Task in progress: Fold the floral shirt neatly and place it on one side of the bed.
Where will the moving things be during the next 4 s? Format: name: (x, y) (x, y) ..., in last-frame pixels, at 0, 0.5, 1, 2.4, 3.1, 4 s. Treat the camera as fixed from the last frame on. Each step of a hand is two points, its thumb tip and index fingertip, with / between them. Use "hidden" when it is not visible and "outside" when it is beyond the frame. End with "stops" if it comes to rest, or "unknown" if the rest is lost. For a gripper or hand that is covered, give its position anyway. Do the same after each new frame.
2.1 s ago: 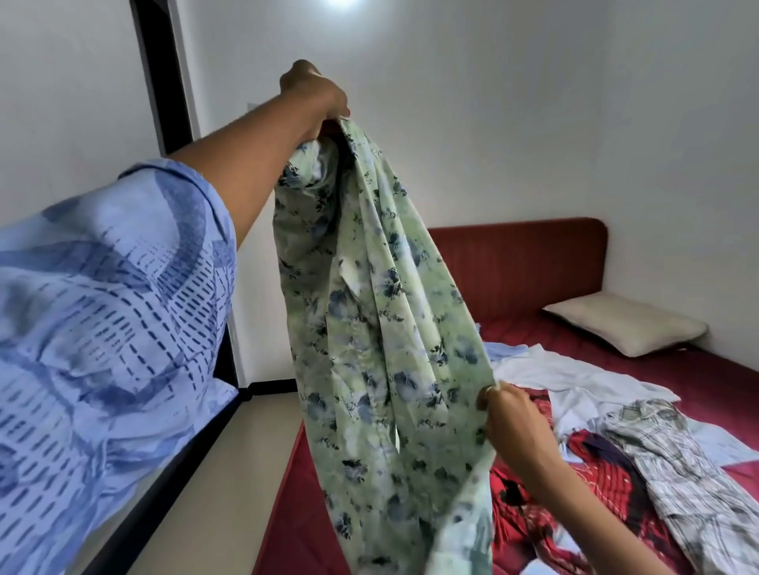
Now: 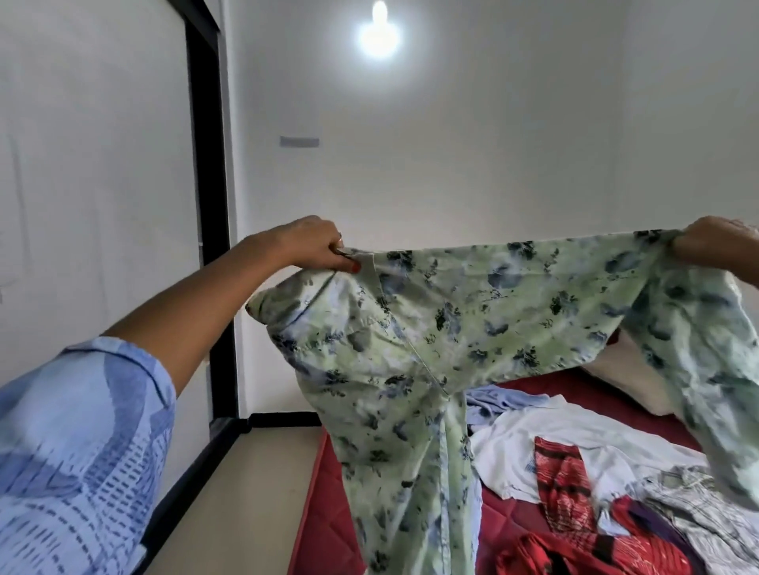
light green floral shirt: hidden hidden hidden (451, 524) outside outside

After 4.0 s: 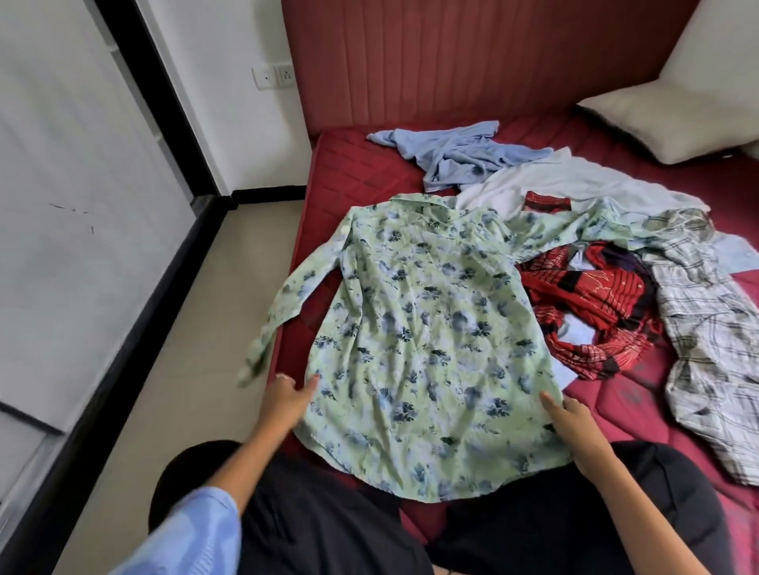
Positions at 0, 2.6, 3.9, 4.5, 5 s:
light green floral shirt: (427, 338) (331, 291) (404, 343) (402, 330) (422, 344)
left hand: (317, 375)/(294, 393) (316, 444)/(308, 438) stops
right hand: (541, 393)/(534, 407) (256, 315)/(259, 313) (434, 239)/(435, 233) (427, 240)/(409, 221) (422, 238)/(419, 223)

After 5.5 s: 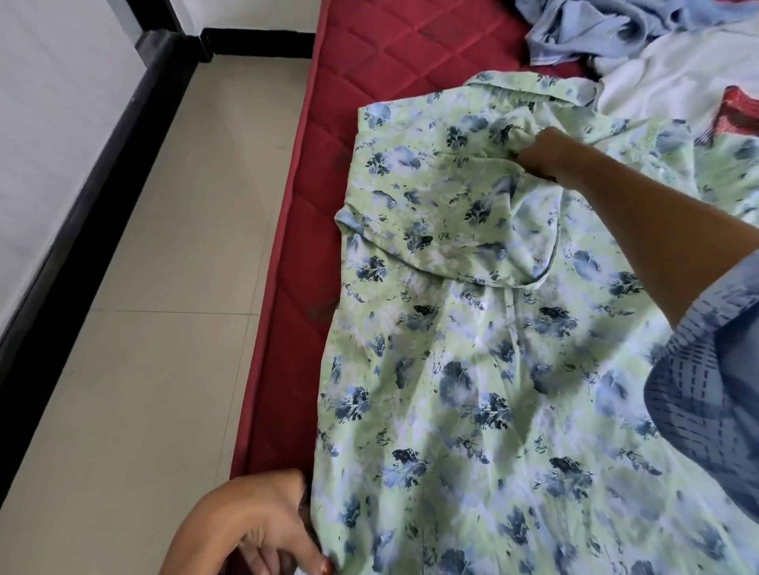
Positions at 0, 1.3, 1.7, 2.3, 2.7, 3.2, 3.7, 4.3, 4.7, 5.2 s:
light green floral shirt: (492, 344) (708, 433) (721, 473) outside outside (655, 496) outside outside outside (622, 411)
left hand: outside/(324, 519) outside/(725, 565) outside outside outside outside outside outside outside outside

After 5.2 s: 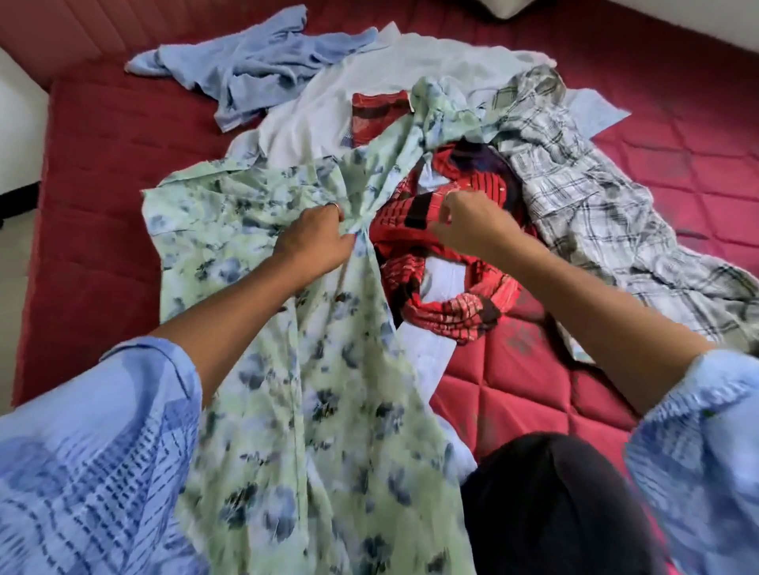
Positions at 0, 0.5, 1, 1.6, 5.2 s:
light green floral shirt: (302, 356) (306, 308) (291, 282) (307, 332) (236, 355)
left hand: (354, 230)/(340, 214) (393, 199)/(380, 186) (368, 152)/(367, 151) (391, 288)/(398, 252) unknown
right hand: (434, 223)/(447, 219) (479, 149)/(475, 141) outside outside (173, 303)/(205, 265)

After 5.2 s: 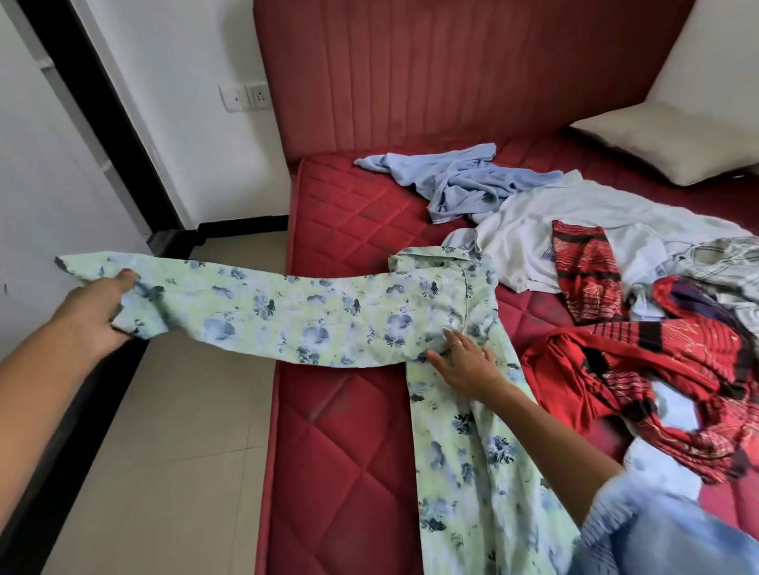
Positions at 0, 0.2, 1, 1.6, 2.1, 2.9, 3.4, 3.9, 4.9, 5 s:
light green floral shirt: (463, 415) (456, 404) (533, 509) (528, 559) outside outside (503, 459) (495, 458) (499, 452) (490, 448)
right hand: (427, 353)/(445, 328) (455, 390)/(466, 363) outside outside outside outside (565, 459)/(556, 472) (577, 568)/(571, 495) (543, 484)/(535, 462) (574, 561)/(565, 529)

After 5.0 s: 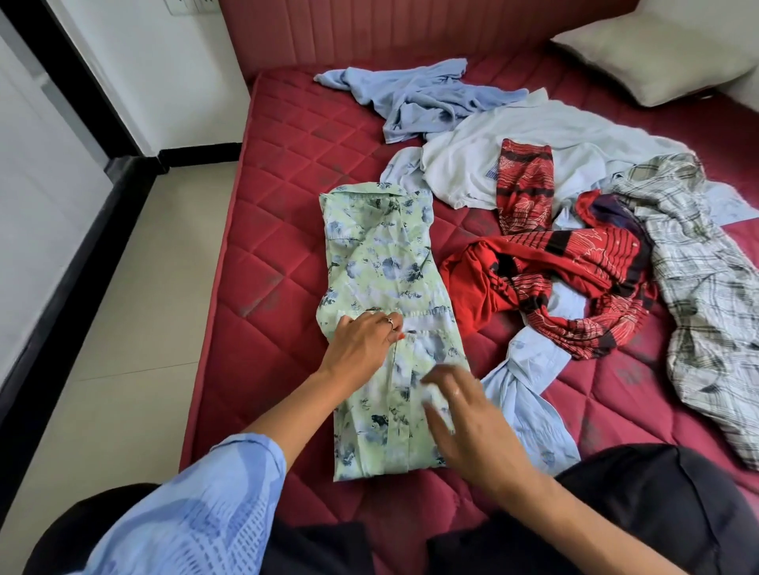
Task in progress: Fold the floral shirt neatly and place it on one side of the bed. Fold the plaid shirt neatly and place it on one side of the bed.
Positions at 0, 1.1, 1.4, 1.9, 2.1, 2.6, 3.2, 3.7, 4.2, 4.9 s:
light green floral shirt: (391, 332) (400, 369) (372, 354) (374, 336) (365, 314) (691, 396) outside outside outside outside
left hand: (399, 327)/(398, 323) (350, 399)/(374, 407) (348, 376)/(358, 375) (357, 376)/(358, 381) (309, 299)/(327, 312) (402, 320)/(416, 325) outside outside outside (621, 390)/(632, 402)
right hand: (426, 400)/(424, 379) (392, 308)/(396, 300) (354, 318)/(358, 303) (394, 409)/(380, 372) (377, 340)/(388, 319) outside unknown

